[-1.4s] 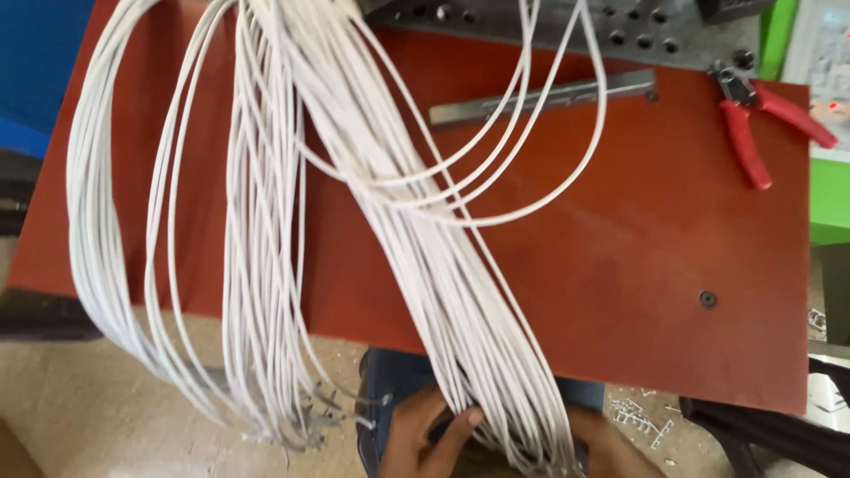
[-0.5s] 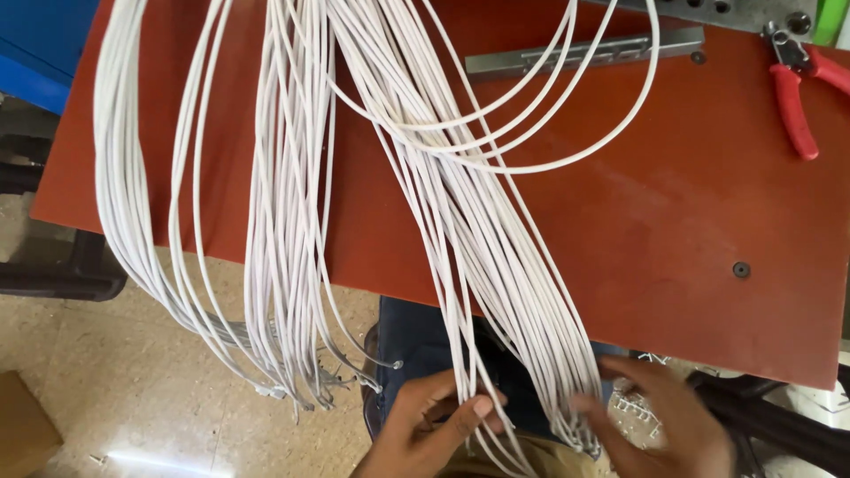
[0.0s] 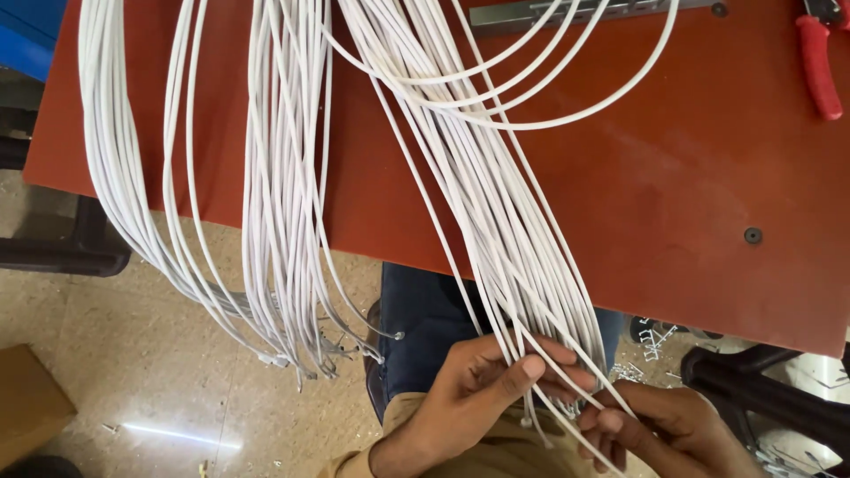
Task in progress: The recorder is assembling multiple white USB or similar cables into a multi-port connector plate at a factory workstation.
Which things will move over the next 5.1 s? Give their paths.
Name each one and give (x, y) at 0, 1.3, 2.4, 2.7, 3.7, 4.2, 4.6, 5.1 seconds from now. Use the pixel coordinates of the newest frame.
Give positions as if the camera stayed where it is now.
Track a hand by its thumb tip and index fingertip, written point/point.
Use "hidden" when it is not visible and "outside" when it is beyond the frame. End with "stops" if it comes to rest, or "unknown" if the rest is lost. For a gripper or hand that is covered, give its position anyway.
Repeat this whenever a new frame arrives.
slotted metal connector bar: (591, 8) (591, 8) (591, 8) (591, 8) (593, 27) (664, 104) (686, 90) (664, 93)
small bunch of white cables: (498, 285) (530, 288) (471, 357) (461, 351) (600, 222) (613, 300) (625, 303) (610, 316)
left hand: (533, 364)/(568, 354) (401, 351)/(429, 356) (751, 434)/(705, 420) (759, 369)/(750, 382) (609, 66)/(626, 36) (653, 120)/(655, 71) (576, 138)/(589, 106) (602, 138)/(626, 98)
right hand: (604, 418)/(590, 424) (661, 406)/(635, 399) outside (784, 344)/(704, 230) (744, 108)/(749, 92) (698, 160)/(702, 128) (728, 123)/(736, 106) (673, 130)/(673, 90)

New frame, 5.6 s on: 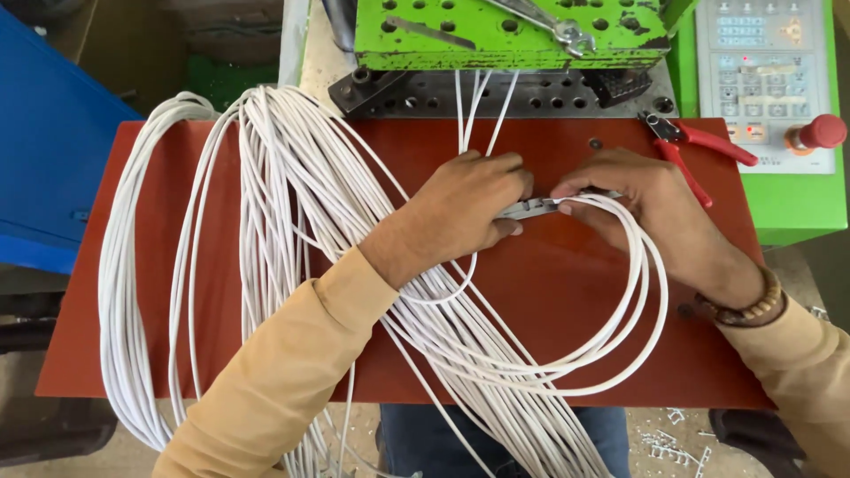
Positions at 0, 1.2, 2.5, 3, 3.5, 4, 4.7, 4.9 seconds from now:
slotted metal connector bar: (542, 206) (538, 204) (542, 203) (549, 202) (552, 200) (565, 195) stops
small bunch of white cables: (571, 374) (550, 381) (543, 380) (549, 384) (549, 380) (552, 380) stops
right hand: (574, 215)/(561, 192) (579, 217)/(568, 191) (585, 204)/(566, 186) (593, 211)/(593, 195) (605, 203)/(586, 184) (623, 223)/(637, 206) (617, 199)/(602, 184) (611, 203)/(607, 174)

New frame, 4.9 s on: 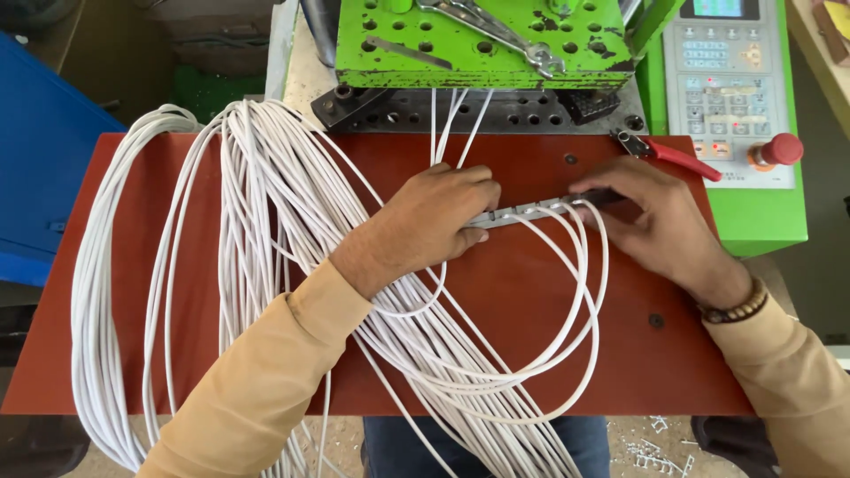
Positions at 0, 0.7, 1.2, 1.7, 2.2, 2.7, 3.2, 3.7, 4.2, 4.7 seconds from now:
slotted metal connector bar: (537, 210) (538, 216) (538, 218) (535, 219) (529, 219) (528, 221) (528, 221) (527, 221) stops
small bunch of white cables: (526, 382) (527, 401) (516, 413) (509, 412) (507, 412) (506, 415) (503, 416) (501, 415) (501, 417) (522, 406)
left hand: (483, 239)/(483, 213) (491, 244)/(487, 216) (506, 241)/(495, 216) (493, 240)/(489, 216) (491, 239)/(491, 215) (490, 238)/(492, 217) (491, 240)/(491, 217) (492, 241)/(492, 216) (495, 250)/(491, 219) (496, 254)/(495, 223)
right hand: (585, 214)/(580, 186) (611, 224)/(594, 210) (593, 230)/(582, 219) (597, 254)/(536, 242) (571, 255)/(528, 234) (580, 250)/(533, 234) (588, 237)/(547, 205) (588, 238)/(548, 204) (532, 144)/(540, 84) (481, 38)/(482, 28)

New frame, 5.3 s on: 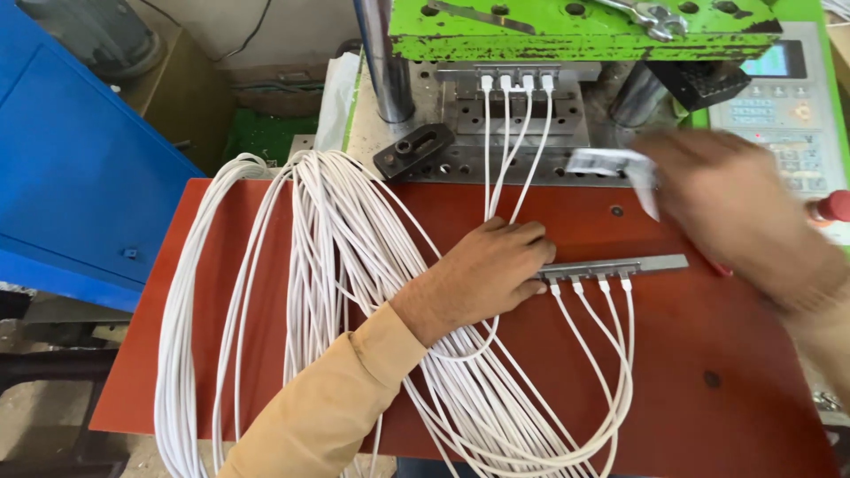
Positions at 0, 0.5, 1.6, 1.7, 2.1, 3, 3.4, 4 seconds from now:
slotted metal connector bar: (587, 270) (598, 282) (598, 282) (598, 282) (598, 282) (574, 211) (541, 99) hidden
slotted metal connector bar: (513, 72) (513, 72) (553, 65) (552, 112) (549, 254) (547, 245) stops
small bunch of white cables: (564, 454) (578, 477) (578, 477) (578, 477) (578, 477) (576, 444) (510, 335) (503, 324)
small bunch of white cables: (465, 352) (465, 352) (515, 331) (358, 371) hidden hidden hidden hidden
left hand: (543, 295)/(546, 264) (544, 226)/(499, 162) (523, 379)/(520, 387) (366, 463)/(368, 424) unknown
right hand: (669, 187)/(650, 146) (615, 131)/(615, 107) (608, 78)/(617, 76) (605, 152)/(621, 139) (613, 239)/(610, 217) (666, 228)/(635, 194) (589, 115)/(589, 100) (567, 99)/(561, 85)

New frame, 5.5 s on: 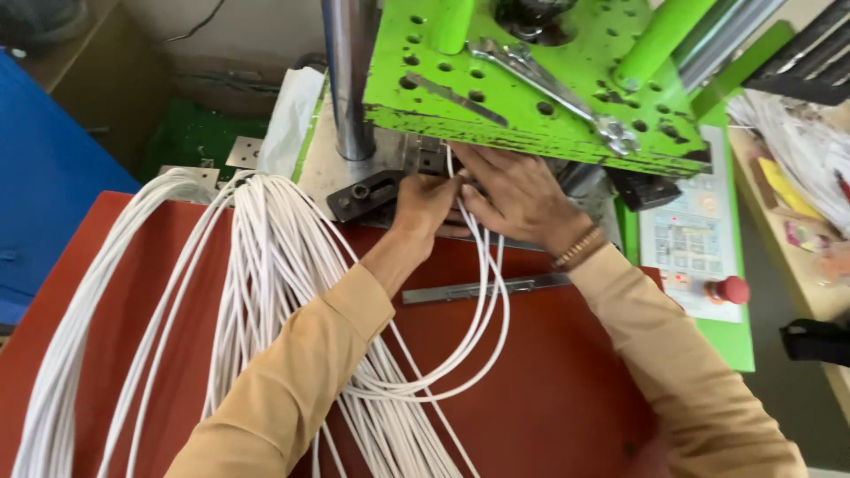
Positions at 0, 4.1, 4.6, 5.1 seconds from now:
small bunch of white cables: (445, 374) (500, 402) stops
small bunch of white cables: hidden (421, 459) (428, 474) outside
large bundle of white cables: (372, 392) hidden (445, 409) (463, 424)
left hand: (465, 166)/(469, 187) outside outside outside

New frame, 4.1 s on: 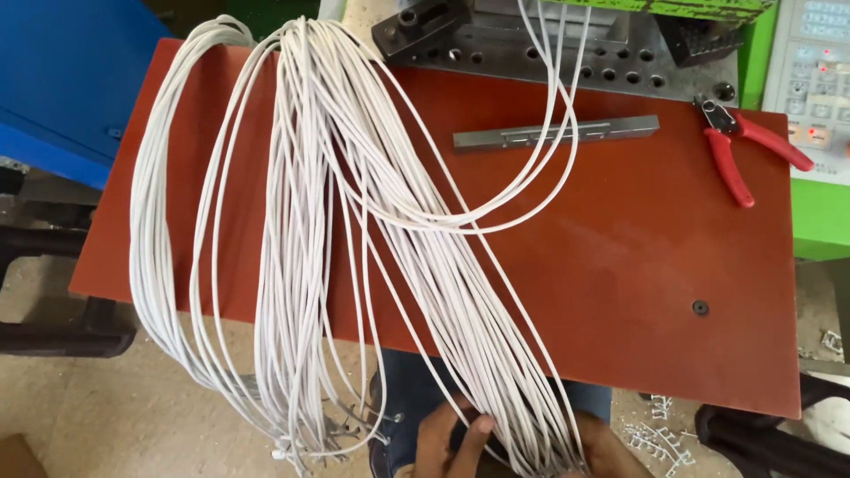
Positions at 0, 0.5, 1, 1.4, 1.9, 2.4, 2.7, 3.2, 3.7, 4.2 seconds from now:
slotted metal connector bar: (555, 133) (555, 133) (555, 133) (555, 133) (555, 133) (555, 133) (555, 133) (555, 133) (646, 117) (603, 158)
small bunch of white cables: (452, 339) (452, 342) (456, 342) (477, 336) (487, 331) (471, 352) (466, 383) (553, 370) (566, 268) (538, 301)
large bundle of white cables: hidden (457, 266) (468, 271) (476, 278) stops
left hand: (487, 419)/(483, 404) (489, 415)/(481, 407) (503, 441)/(517, 429) (547, 434)/(564, 412) (565, 438)/(580, 429) outside/(680, 474) (769, 443)/(729, 437) (775, 267)/(777, 284) (637, 134)/(632, 108) (603, 165)/(618, 136)

